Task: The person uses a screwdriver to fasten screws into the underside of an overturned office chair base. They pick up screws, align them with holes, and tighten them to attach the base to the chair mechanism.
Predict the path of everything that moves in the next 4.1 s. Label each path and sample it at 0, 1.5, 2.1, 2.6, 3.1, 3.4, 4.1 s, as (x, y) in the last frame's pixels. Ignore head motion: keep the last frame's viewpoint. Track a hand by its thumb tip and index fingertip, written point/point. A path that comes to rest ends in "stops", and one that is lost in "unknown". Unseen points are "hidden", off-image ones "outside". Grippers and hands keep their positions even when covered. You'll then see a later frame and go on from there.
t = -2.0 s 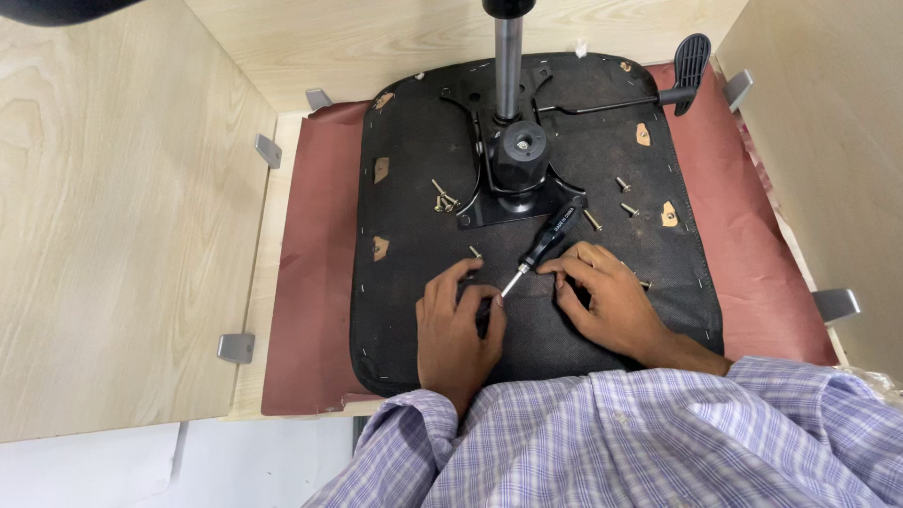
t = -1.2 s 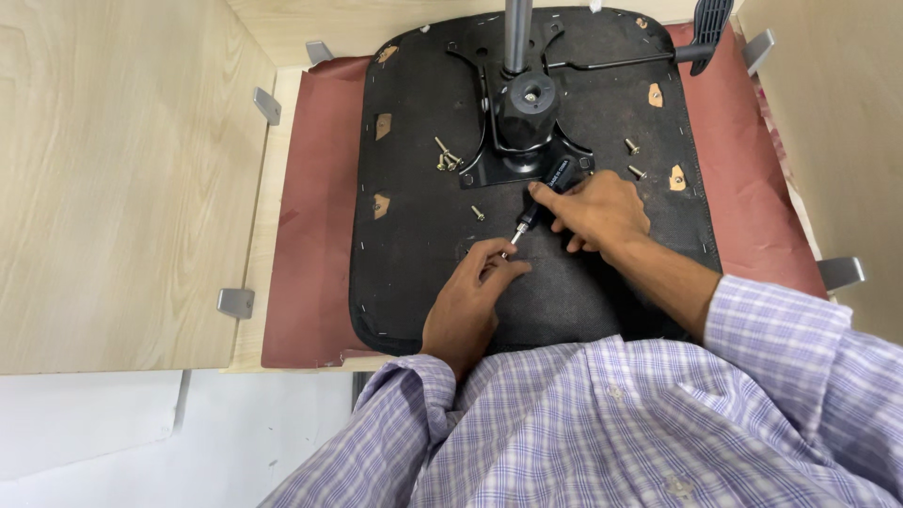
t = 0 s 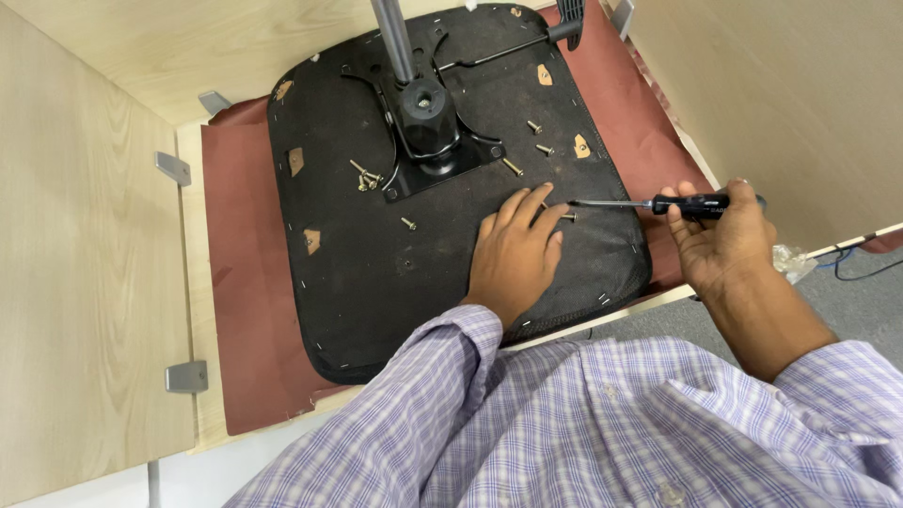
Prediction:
black-handled screwdriver: (674, 206) (558, 219) (557, 225) (581, 209) (628, 195) (683, 205) (679, 210)
black chair seat: (454, 195) (454, 195) (454, 195) (454, 195) (454, 195) (454, 195) (465, 214)
chair base with gas cylinder and mechanism: (405, 73) (405, 73) (405, 73) (405, 73) (405, 73) (405, 73) (411, 92)
small metal screw: (363, 182) (344, 199) (273, 256) (303, 254) (317, 264) (306, 270) (285, 263)
left hand: (558, 236)/(561, 209) (338, 206)/(333, 188) (276, 263)/(272, 263) (303, 266)/(299, 266) (316, 278)/(315, 283) (327, 283)/(308, 286) (308, 276)/(282, 283)
right hand: (740, 183)/(713, 193) (593, 187)/(574, 194) (593, 194)/(576, 204) (628, 182)/(610, 186) (682, 166)/(635, 180) (688, 179)/(690, 189) (649, 185)/(670, 227)

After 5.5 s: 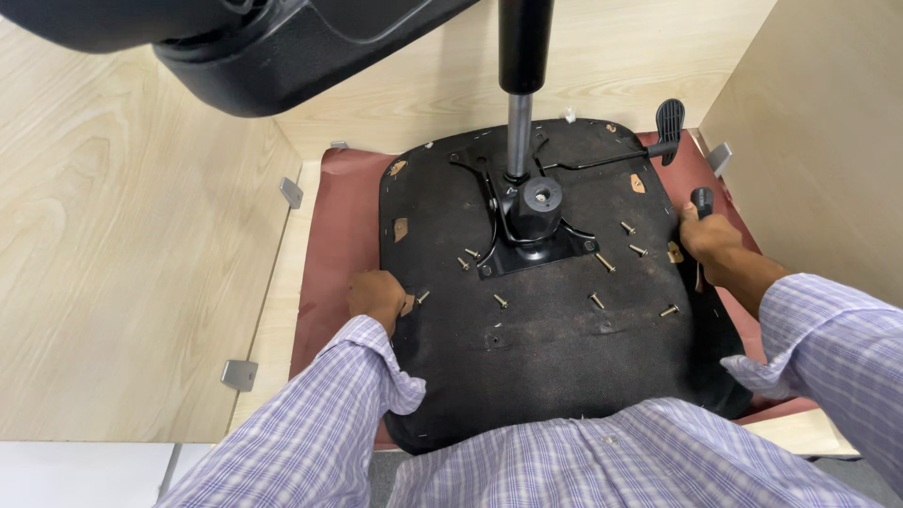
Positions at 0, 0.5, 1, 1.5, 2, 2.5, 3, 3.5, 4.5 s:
black-handled screwdriver: (701, 226) (694, 234) (678, 217) (649, 222) (640, 285) (693, 365) (691, 323) (710, 299) (740, 275)
black chair seat: (543, 279) (540, 280) (545, 290) (539, 307) (538, 288) (555, 276) (542, 280) (560, 275) (553, 270)
chair base with gas cylinder and mechanism: (518, 167) (511, 168) (497, 182) (485, 206) (491, 187) (507, 202) (488, 204) (498, 195) (485, 209)
left hand: (383, 279)/(376, 289) (368, 277)/(380, 289) (370, 316)/(374, 322) (380, 345)/(376, 354) (406, 340)/(381, 345) (459, 351)/(438, 362) (440, 359)/(435, 367) (412, 329)/(417, 341) (367, 265)/(367, 272)
right hand: (686, 205)/(704, 230) (682, 210)/(700, 233) (666, 195)/(681, 215) (630, 204)/(643, 226) (618, 271)/(643, 272) (657, 343)/(665, 359) (642, 323)/(679, 334) (667, 298)/(697, 313) (699, 255)/(713, 282)

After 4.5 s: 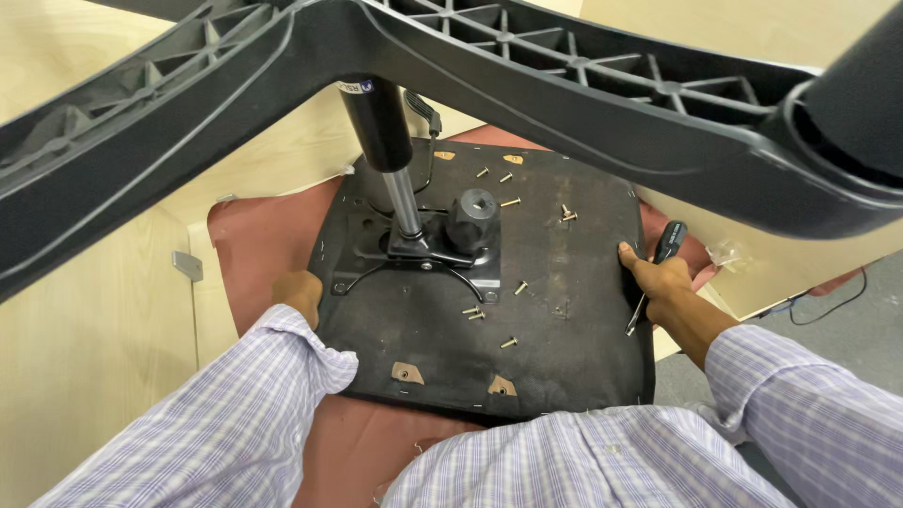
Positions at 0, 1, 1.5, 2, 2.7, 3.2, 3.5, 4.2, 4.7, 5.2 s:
black-handled screwdriver: (659, 262) (626, 186) (618, 211) (568, 282) (571, 294) (502, 196) (495, 188) (493, 197) (502, 190) (484, 205)
black chair seat: (487, 275) (475, 248) (472, 259) (476, 269) stops
chair base with gas cylinder and mechanism: (409, 226) (391, 214) (404, 221) (398, 247) (398, 247) (397, 232) (392, 227) (398, 244) (406, 240) (396, 250)
small metal screw: hidden hidden hidden (436, 310) (454, 281) (444, 285) (440, 287) (428, 292) (419, 271) (412, 264)
left hand: (304, 285)/(306, 291) (294, 295)/(293, 308) (325, 269)/(329, 267) (439, 315)/(436, 315) (453, 292)/(445, 291) (448, 288)/(442, 295) (442, 290)/(438, 296) (430, 296)/(427, 303) (426, 278)/(432, 278) (418, 268)/(422, 269)
right hand: (622, 247)/(637, 270) (589, 185)/(609, 205) (593, 214)/(607, 223) (541, 285)/(556, 296) (532, 315)/(560, 299) (464, 228)/(495, 215) (466, 233)/(495, 207) (461, 242)/(478, 204) (466, 231)/(484, 200) (447, 259)/(477, 229)

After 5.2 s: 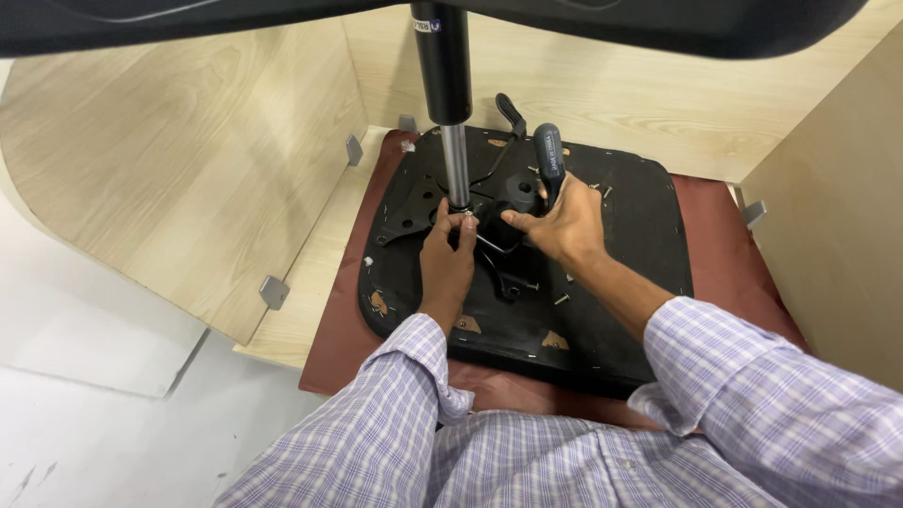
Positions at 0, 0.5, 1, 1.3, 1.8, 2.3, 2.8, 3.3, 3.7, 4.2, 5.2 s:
black-handled screwdriver: (553, 176) (475, 178) (444, 179) (445, 176) (463, 187) (635, 262) (674, 278) (665, 283) (660, 288) (648, 291) (607, 289)
chair base with gas cylinder and mechanism: (459, 195) (420, 184) (398, 186) (401, 178) (406, 177) (422, 167) stops
small metal screw: (468, 216) (423, 200) (406, 205) (406, 198) (445, 242) (485, 288) (571, 322) (563, 321) (554, 319) (559, 314) hidden
left hand: (472, 219)/(476, 225) (426, 205)/(430, 203) (412, 214)/(422, 215) (412, 202)/(422, 200) (402, 216)/(413, 218) (487, 294)/(485, 291) (571, 329)/(568, 321) (560, 328)/(562, 321) (556, 326)/(555, 316) (577, 320)/(572, 314) (468, 305)/(471, 306)
right hand: (501, 217)/(539, 198) (436, 225)/(478, 213) (425, 223)/(454, 208) (426, 216)/(456, 209) (434, 222)/(463, 222) (634, 231)/(609, 259) (676, 249)/(655, 278) (667, 253)/(644, 284) (665, 258)/(644, 289) (646, 263)/(631, 288) (596, 269)/(598, 286)

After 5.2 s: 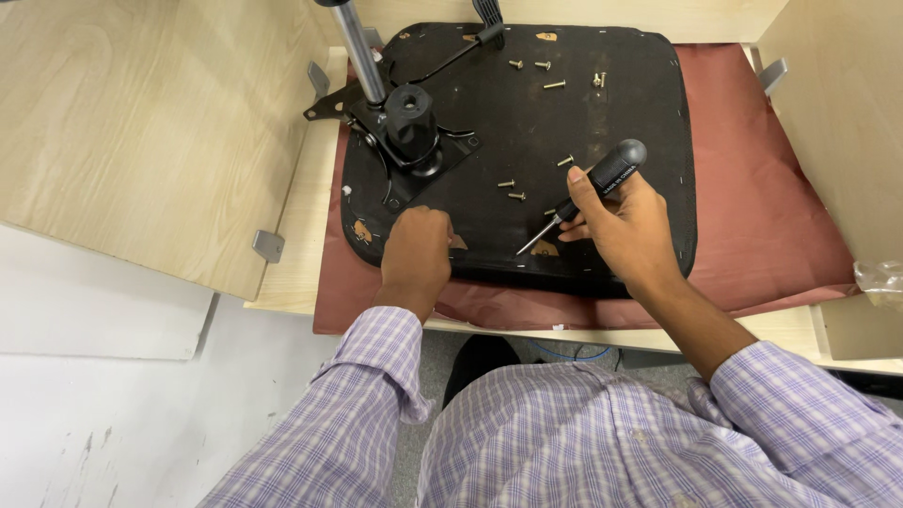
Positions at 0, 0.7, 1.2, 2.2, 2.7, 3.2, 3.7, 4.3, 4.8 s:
black-handled screwdriver: (587, 195) (536, 163) (473, 167) (464, 160) (456, 144) (450, 146) (461, 134) (447, 146) (426, 153)
left hand: (444, 237)/(448, 237) (460, 247)/(445, 224) (450, 242)/(441, 229) (452, 235)/(444, 222) (450, 235)/(443, 221) (453, 236)/(443, 221) (461, 229)/(455, 218) (461, 230)/(453, 219) (454, 231)/(444, 224)
right hand: (572, 172)/(578, 193) (527, 146)/(545, 139) (462, 170)/(482, 138) (453, 170)/(465, 128) (445, 159)/(457, 113) (437, 161)/(459, 111) (445, 148)/(451, 106) (433, 165)/(424, 122) (415, 167)/(398, 138)

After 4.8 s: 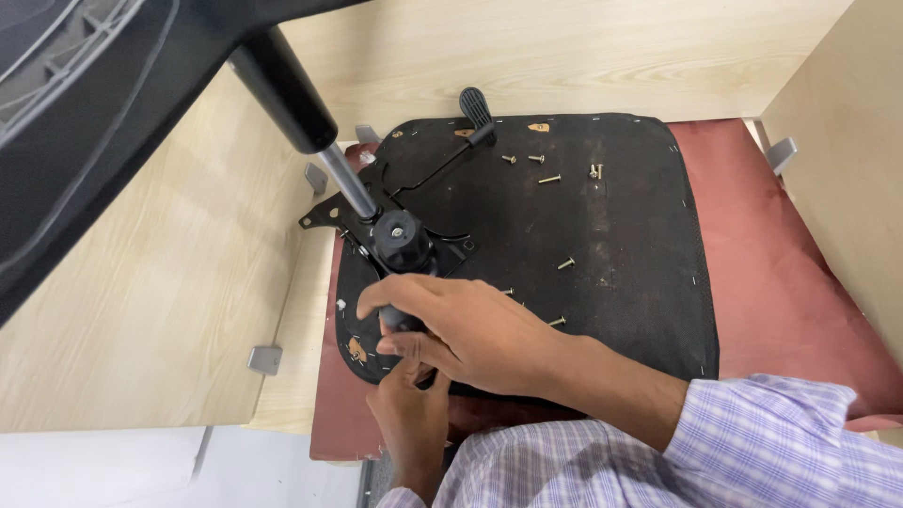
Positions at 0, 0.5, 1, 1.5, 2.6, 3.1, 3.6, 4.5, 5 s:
black-handled screwdriver: (401, 325) (397, 328) (406, 321) (419, 299) (429, 310) (422, 311) (422, 313) (432, 309) (424, 314)
left hand: (451, 361)/(441, 353) (456, 357)/(441, 357) (455, 357)/(443, 356) (466, 350)/(450, 341) (451, 365)/(445, 341) stops
right hand: (389, 346)/(371, 310) (382, 373)/(377, 323) (405, 345)/(365, 305) (397, 326)/(399, 271) (427, 331)/(402, 291) (408, 353)/(411, 292) (412, 346)/(399, 286) (420, 339)/(408, 285) (421, 328)/(394, 279)

